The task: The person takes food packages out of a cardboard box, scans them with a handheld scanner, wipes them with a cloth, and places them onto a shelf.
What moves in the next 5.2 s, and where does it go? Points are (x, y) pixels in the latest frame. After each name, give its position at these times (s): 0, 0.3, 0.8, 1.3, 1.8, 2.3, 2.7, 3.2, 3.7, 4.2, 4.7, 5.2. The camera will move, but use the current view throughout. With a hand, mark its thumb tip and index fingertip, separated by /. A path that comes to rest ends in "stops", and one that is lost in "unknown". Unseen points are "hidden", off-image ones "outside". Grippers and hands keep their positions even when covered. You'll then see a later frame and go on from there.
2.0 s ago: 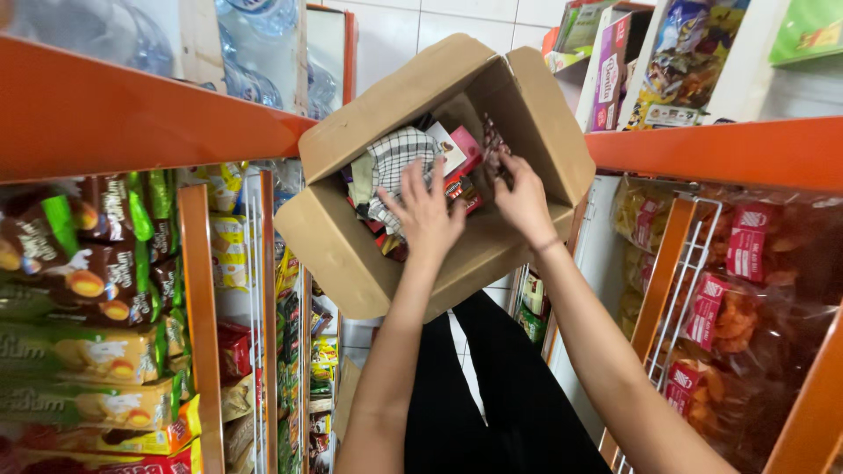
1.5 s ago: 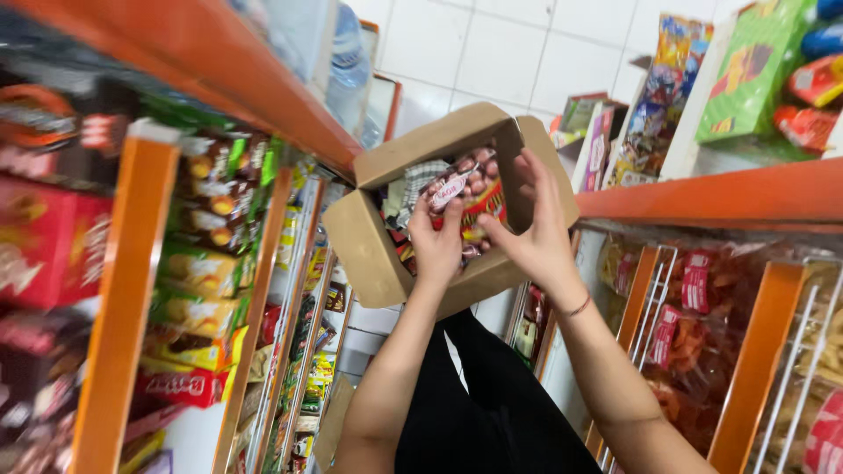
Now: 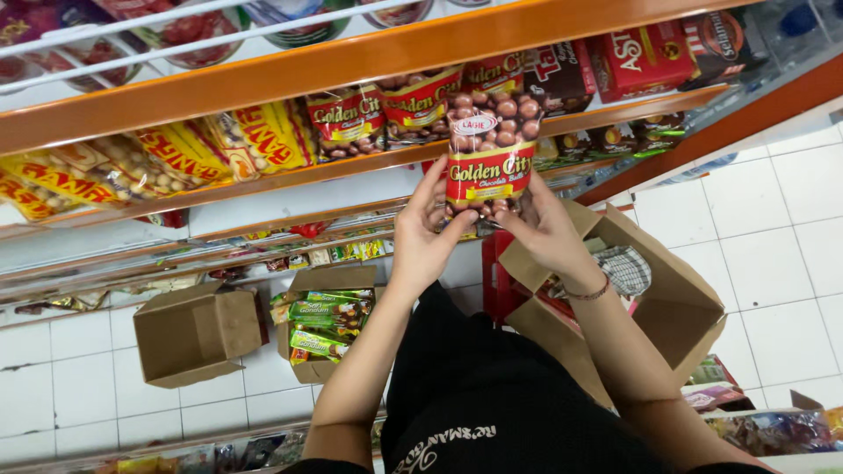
Golden City chocolate balls bag: (490, 150) (413, 153) (363, 130) (370, 124) (370, 118) (374, 122) (380, 122) (377, 126) (375, 126) (372, 126) (373, 130) (371, 136)
Golden City chocolate balls bag: (419, 103) (419, 103) (419, 103) (419, 103) (419, 103) (419, 103) (449, 99) (427, 102) (429, 105) (429, 110) (426, 113) (428, 120)
left hand: (473, 216)/(445, 156) (402, 209)/(372, 165) (358, 163)/(329, 127) (361, 161)/(343, 130) (357, 143)/(343, 115) (359, 155)/(362, 123) (394, 148)/(370, 122) (386, 142)/(362, 121) (369, 148)/(359, 127) (377, 153)/(357, 131) (375, 152)/(355, 136) (353, 170)/(352, 141)
right hand: (496, 217)/(505, 157) (434, 216)/(442, 154) (401, 152)/(410, 121) (411, 147)/(416, 122) (410, 135)/(406, 114) (458, 148)/(476, 132) (474, 137)/(510, 117) (472, 129)/(486, 100) (466, 131)/(479, 92) (480, 130)/(482, 94) (416, 143)/(478, 100) (426, 145)/(478, 102)

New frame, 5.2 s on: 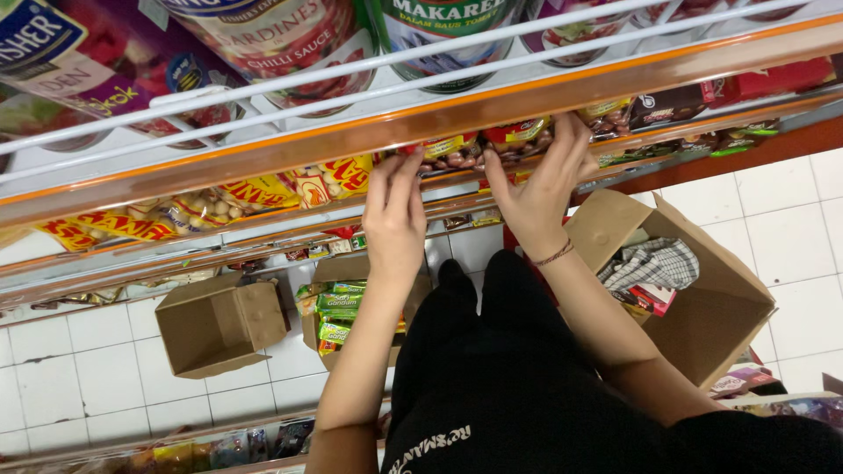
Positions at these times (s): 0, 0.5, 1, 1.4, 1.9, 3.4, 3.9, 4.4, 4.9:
Golden City chocolate balls bag: (519, 137) (524, 143) (534, 145) stops
red Astor wafer box: (652, 298) (652, 298) (652, 298) (652, 298) (652, 298) (645, 314) (735, 351) (754, 368) (739, 368)
pale green cloth: hidden hidden hidden (633, 268) (633, 268) (614, 265) (672, 271) (797, 339) outside
white checkered cloth: (655, 265) (655, 265) (655, 265) (655, 265) (640, 287) (593, 328) stops
left hand: (414, 184)/(418, 154) (428, 188)/(421, 157) (543, 228)/(557, 218) (627, 311)/(643, 303) (615, 308)/(646, 284) (603, 272)/(587, 265) (629, 263)/(624, 266) (752, 374)/(757, 321) (814, 384)/outside
right hand: (490, 154)/(557, 110) (490, 166)/(562, 118) (571, 213)/(624, 180) (726, 326)/(760, 316) (682, 326)/(688, 320) (644, 324)/(663, 331) (717, 357)/(750, 360) (734, 408)/(767, 354) (782, 400)/(742, 317)

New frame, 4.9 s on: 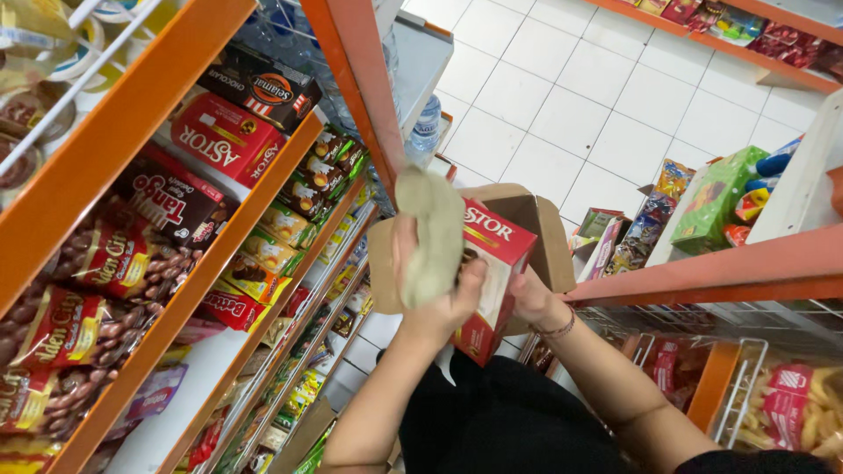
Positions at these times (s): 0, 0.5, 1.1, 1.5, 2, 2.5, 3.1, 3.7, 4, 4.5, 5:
red Astor wafer box: (487, 276) (535, 173) (488, 208) (453, 210) (467, 198) (508, 269) (555, 260) (619, 231) (599, 244) (594, 252) (574, 217)
pale green cloth: (429, 237) (479, 296) (411, 282) (506, 298) (508, 280) (499, 248) (551, 234) (480, 239) (482, 228) (473, 239) (473, 239)
white checkered cloth: (483, 293) (483, 293) (483, 293) (483, 293) (483, 293) (483, 293) (483, 293) (483, 293) (483, 293) (511, 277) (561, 273)
left hand: (493, 265)/(471, 215) (488, 326)/(492, 295) (487, 325)/(445, 279) (512, 346)/(527, 297) (510, 311)/(523, 263) (504, 272)/(503, 222) (539, 278)/(564, 227) (483, 255)/(481, 233) (495, 250)/(496, 218) (503, 271)/(507, 261) (575, 322)/(593, 279)
right hand: (523, 275)/(471, 231) (623, 176)/(574, 127) (551, 174)/(500, 159) (501, 199)/(450, 210) (528, 215)/(476, 219) (542, 236)/(496, 236) (591, 236)/(551, 221) (656, 240)/(626, 224) (632, 249)/(604, 237) (625, 258)/(599, 246) (599, 258)/(564, 247)

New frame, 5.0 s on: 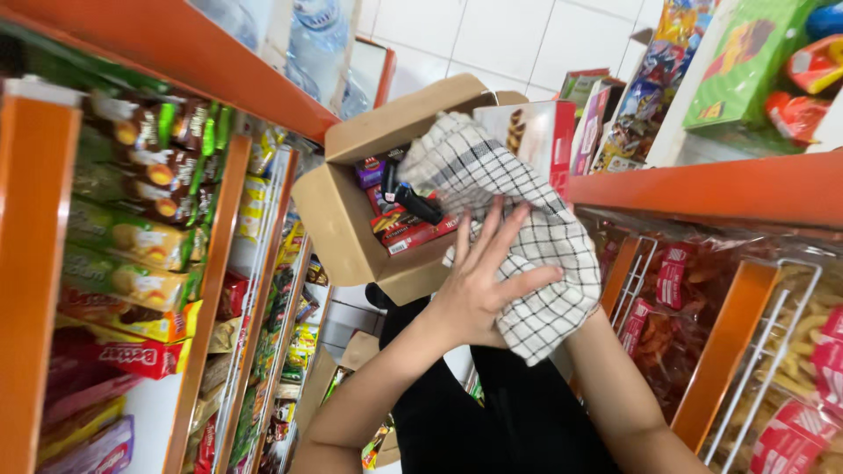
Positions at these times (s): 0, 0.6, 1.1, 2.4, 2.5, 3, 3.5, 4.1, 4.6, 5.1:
red Astor wafer box: (529, 151) (427, 181) (412, 207) (429, 205) (420, 215) (510, 201) (536, 285) (540, 254) (526, 244) (507, 224)
white checkered cloth: (516, 230) (403, 401) (368, 449) outside outside outside (471, 138) (455, 166) (453, 184) (453, 184)
black handheld barcode scanner: (408, 195) (408, 195) (408, 195) (408, 195) (408, 195) (408, 195) (408, 195) (408, 195) (409, 187) (417, 210)
left hand: (527, 329)/(549, 274) (469, 373)/(443, 298) (411, 319)/(405, 291) (461, 427)/(435, 418) (474, 449)/(478, 421) (529, 445)/(550, 408) (488, 153)/(449, 106) (457, 173)/(436, 159) (428, 192)/(408, 206) (428, 240)/(411, 213)
right hand: (567, 203)/(521, 189) (497, 239)/(445, 214) (493, 237)/(430, 214) (480, 259)/(429, 225) (492, 256)/(428, 236) (571, 263)/(482, 221) (581, 296)/(528, 277) (567, 259)/(543, 247) (547, 249)/(532, 230) (513, 234)/(509, 191)

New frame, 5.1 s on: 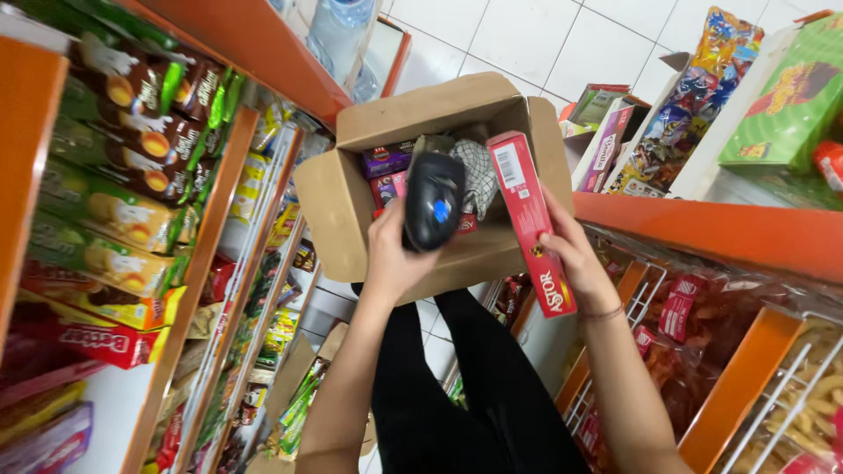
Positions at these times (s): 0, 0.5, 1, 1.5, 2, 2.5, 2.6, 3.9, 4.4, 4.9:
red Astor wafer box: (532, 224) (527, 222) (533, 204) (502, 213) (375, 260) (122, 309) (84, 316) outside outside outside
black handheld barcode scanner: (432, 200) (448, 250) (409, 166) (415, 172) stops
left hand: (438, 237)/(421, 202) (436, 290)/(425, 251) (424, 196)/(393, 173) (407, 189)/(434, 186) (327, 296)/(277, 240) (43, 393)/outside (9, 416)/outside outside outside outside
right hand: (541, 236)/(535, 184) (538, 241)/(527, 181) (578, 203)/(539, 194) (545, 204)/(495, 205) (466, 299)/(417, 254) (315, 394)/(285, 292) (289, 395)/(262, 297) outside outside outside

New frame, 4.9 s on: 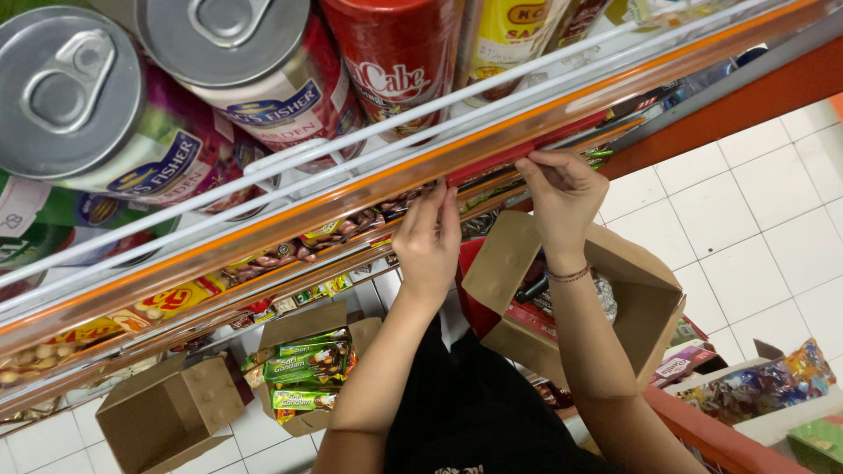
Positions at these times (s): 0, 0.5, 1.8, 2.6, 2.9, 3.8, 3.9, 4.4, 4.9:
red Astor wafer box: (487, 165) (479, 167) hidden hidden hidden hidden hidden (469, 164) (469, 164)
white checkered cloth: (602, 296) (602, 296) (602, 296) (617, 324) (629, 326) (617, 342) (633, 339) hidden hidden
Selamat double chocolate wafer box: (532, 320) (532, 320) (532, 320) (532, 320) (554, 339) (593, 316) (600, 316) (624, 323) (595, 286)
left hand: (449, 193)/(442, 183) (443, 190)/(435, 180) (625, 334)/(617, 333) (574, 319)/(592, 308) (572, 327)/(592, 319) (612, 321)/(621, 296) (621, 316)/(624, 290) (621, 303)/(612, 271) (562, 276)/(543, 228)
right hand: (523, 162)/(531, 156) (513, 159)/(521, 152) (686, 371)/(684, 367) (635, 338)/(632, 336) (630, 337)/(627, 334) (630, 341)/(627, 336) (639, 342)/(629, 335) (697, 381)/(697, 354) (677, 376)/(652, 320)

